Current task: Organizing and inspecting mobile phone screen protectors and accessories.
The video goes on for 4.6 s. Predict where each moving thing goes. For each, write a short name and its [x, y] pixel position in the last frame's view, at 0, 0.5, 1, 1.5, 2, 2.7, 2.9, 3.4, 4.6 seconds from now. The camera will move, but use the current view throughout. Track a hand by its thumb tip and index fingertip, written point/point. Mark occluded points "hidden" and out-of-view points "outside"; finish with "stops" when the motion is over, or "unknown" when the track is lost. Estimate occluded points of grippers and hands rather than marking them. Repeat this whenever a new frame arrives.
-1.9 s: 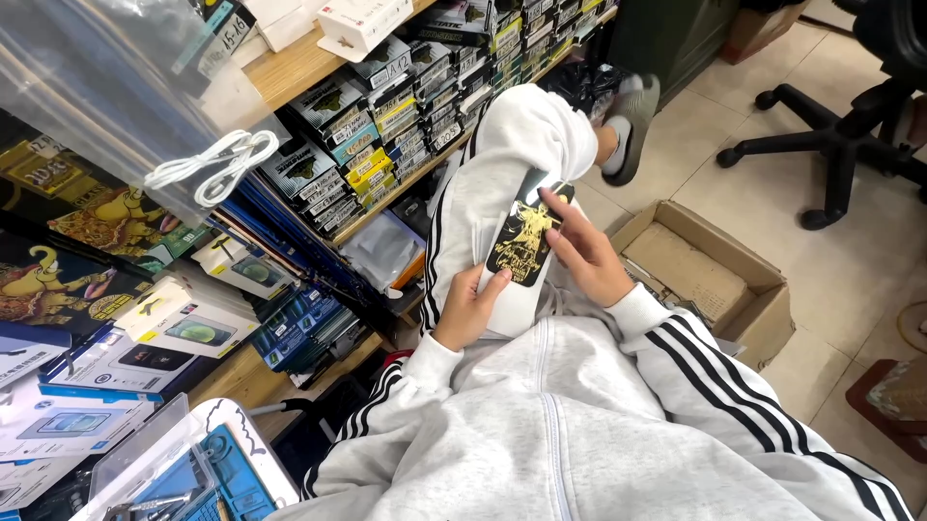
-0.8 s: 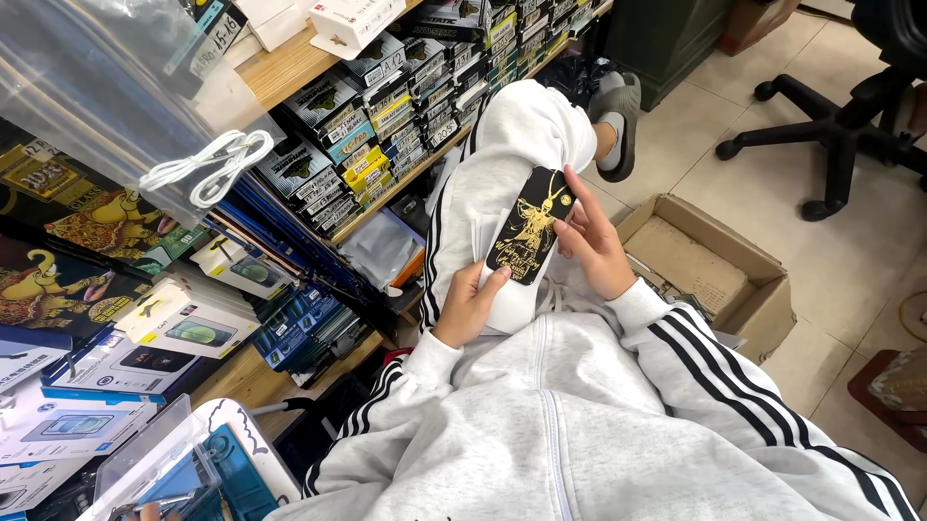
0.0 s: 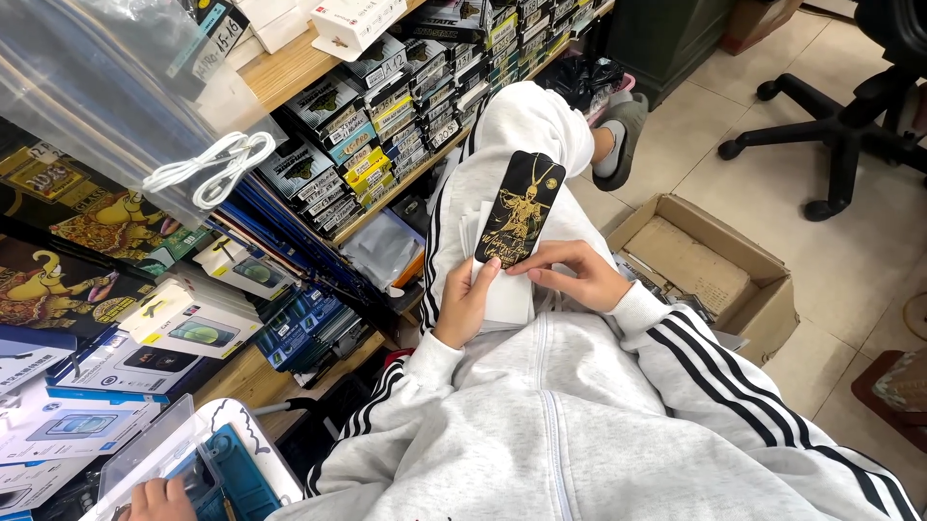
black screen protector with gold warrior print: [520, 210] [530, 225] [535, 226] [537, 224] [549, 237] [595, 191] [592, 194] [598, 191] [552, 223]
left hand: [500, 261]/[503, 283] [513, 271]/[503, 296] [511, 271]/[502, 299] [515, 269]/[503, 301] [520, 267]/[502, 305] [525, 275]/[508, 306] stops
right hand: [527, 273]/[507, 269] [551, 234]/[565, 169] [535, 268]/[513, 241] [568, 221]/[577, 173] [545, 246]/[546, 244] [622, 190]/[622, 188] [621, 191]/[620, 187] [626, 191]/[625, 187] [565, 218]/[587, 169]

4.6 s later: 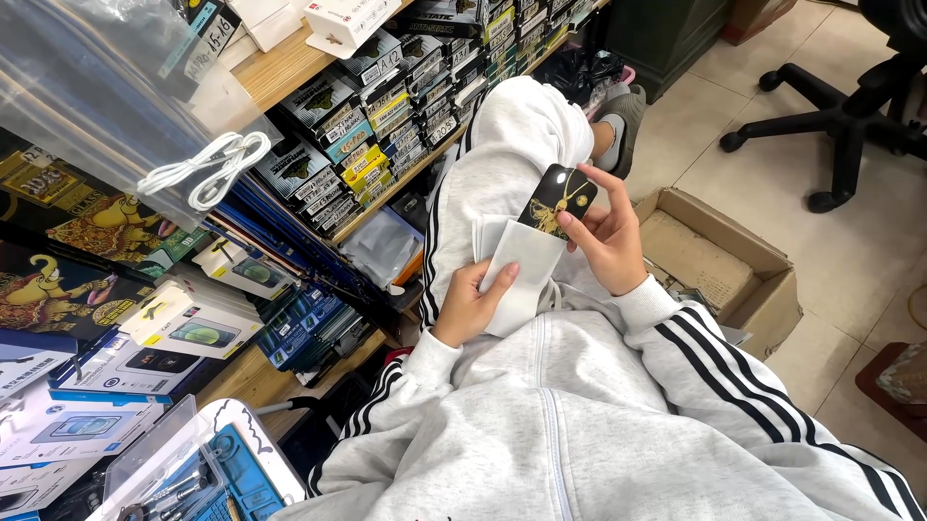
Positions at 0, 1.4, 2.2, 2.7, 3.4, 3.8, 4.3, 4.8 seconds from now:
white translucent protector sleeve: [517, 278] [523, 273] [722, 278] [722, 337] hidden hidden hidden hidden
left hand: [524, 268]/[504, 301] [517, 269]/[508, 299] [500, 269]/[526, 266] [508, 264]/[534, 262] [499, 264]/[526, 260] [500, 274]/[526, 260] [515, 270]/[508, 228] [522, 276]/[510, 240]
right hand: [560, 212]/[582, 162] [539, 239]/[543, 218] [754, 288]/[761, 286] [735, 352]/[737, 350] [678, 283]/[684, 280] [578, 187]/[562, 171] [535, 224]/[536, 204] [545, 211]/[532, 211]

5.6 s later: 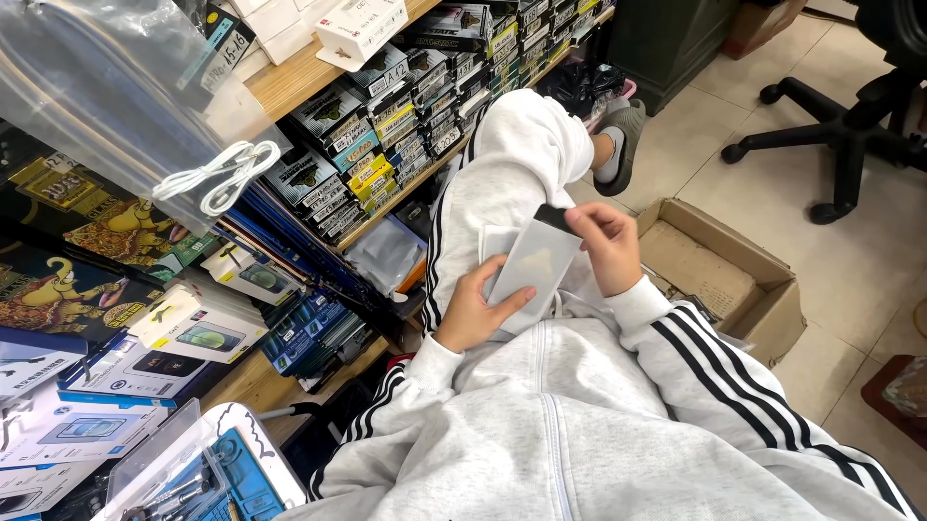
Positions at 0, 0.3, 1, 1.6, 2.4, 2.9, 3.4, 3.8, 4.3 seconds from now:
black screen protector with gold gorilla print: [535, 262] [537, 257] [536, 253] [563, 225] [546, 227] [538, 224] stops
white translucent protector sleeve: [530, 275] [530, 277] [524, 282] [524, 285] [517, 294] stops
left hand: [533, 295]/[526, 269] [528, 288]/[526, 272] [531, 282]/[521, 297] [532, 280]/[519, 298] [520, 272]/[512, 300] [518, 267]/[509, 300] stops
right hand: [568, 213]/[565, 217] [572, 209]/[567, 214] [569, 215]/[561, 214] [593, 198]/[591, 225] [572, 207]/[569, 223] [563, 213]/[581, 161] [530, 256]/[507, 222] [553, 227]/[544, 183] [525, 273]/[497, 255]

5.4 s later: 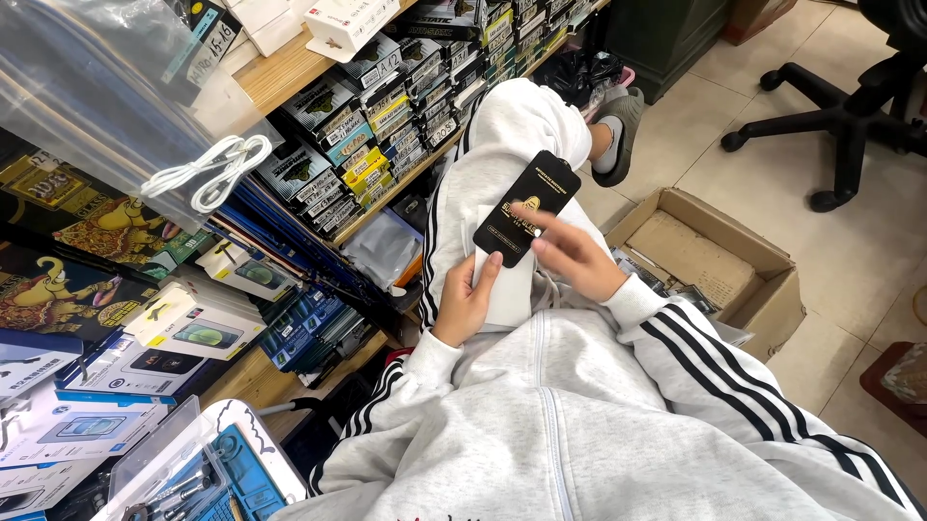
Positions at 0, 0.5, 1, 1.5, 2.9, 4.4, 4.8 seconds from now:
right hand: [536, 243]/[511, 205] [554, 215]/[563, 160] [525, 271]/[501, 251] [554, 217]/[562, 160] [538, 244]/[517, 214] [564, 211]/[566, 161] [527, 243]/[508, 202]

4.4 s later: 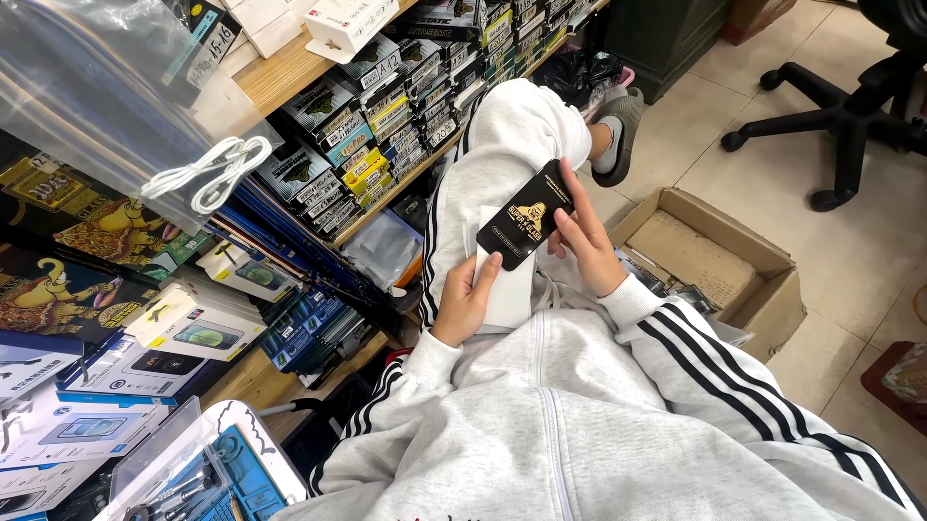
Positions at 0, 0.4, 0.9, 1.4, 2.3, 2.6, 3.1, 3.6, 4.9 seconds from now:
black screen protector with gold gorilla print: [529, 214] [530, 214] [531, 212] [523, 209] [533, 217] [536, 216] [526, 212] [512, 205] [524, 213]
left hand: [500, 255]/[499, 288] [499, 256]/[494, 290] [498, 255]/[495, 288] [492, 252]/[493, 285] [500, 256]/[499, 288] [500, 257]/[498, 289] [492, 253]/[497, 283] [474, 252]/[492, 267] [487, 253]/[496, 282]
right hand: [563, 210]/[565, 160] [526, 242]/[507, 201] [525, 247]/[504, 214] [546, 226]/[543, 173] [529, 236]/[520, 186] [515, 269]/[486, 238] [549, 224]/[541, 176] [515, 265]/[487, 241] [515, 274]/[490, 233]

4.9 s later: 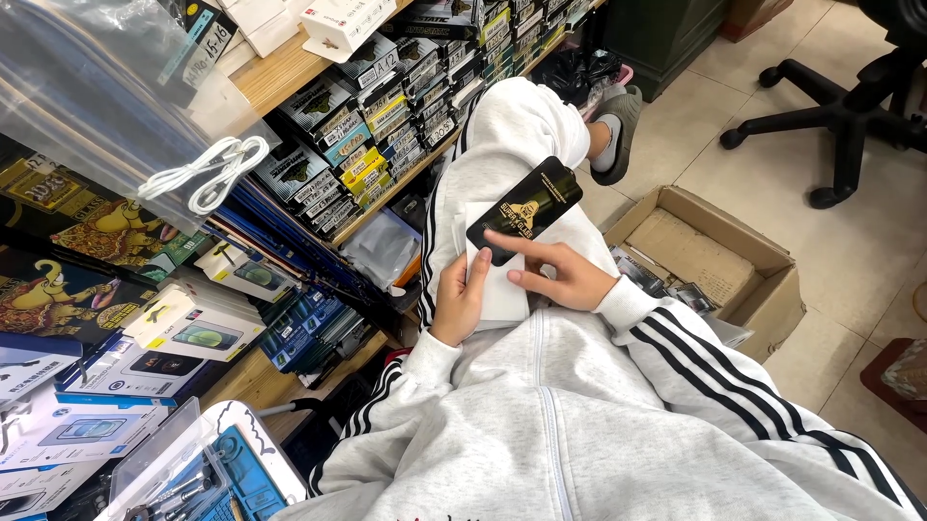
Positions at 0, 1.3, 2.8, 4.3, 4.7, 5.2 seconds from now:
black screen protector with gold gorilla print: [523, 211] [535, 221] [564, 210] [553, 197] [549, 201] [540, 215]
white translucent protector sleeve: [501, 284] [504, 287] [513, 278] stops
left hand: [487, 252]/[495, 281] [486, 253]/[499, 283] [519, 268]/[511, 292] [513, 265]/[520, 275] stops
right hand: [514, 272]/[490, 232] [541, 233]/[536, 237] [583, 200]/[571, 220] [536, 228]/[614, 137] [539, 229]/[600, 140] [535, 233]/[576, 153]

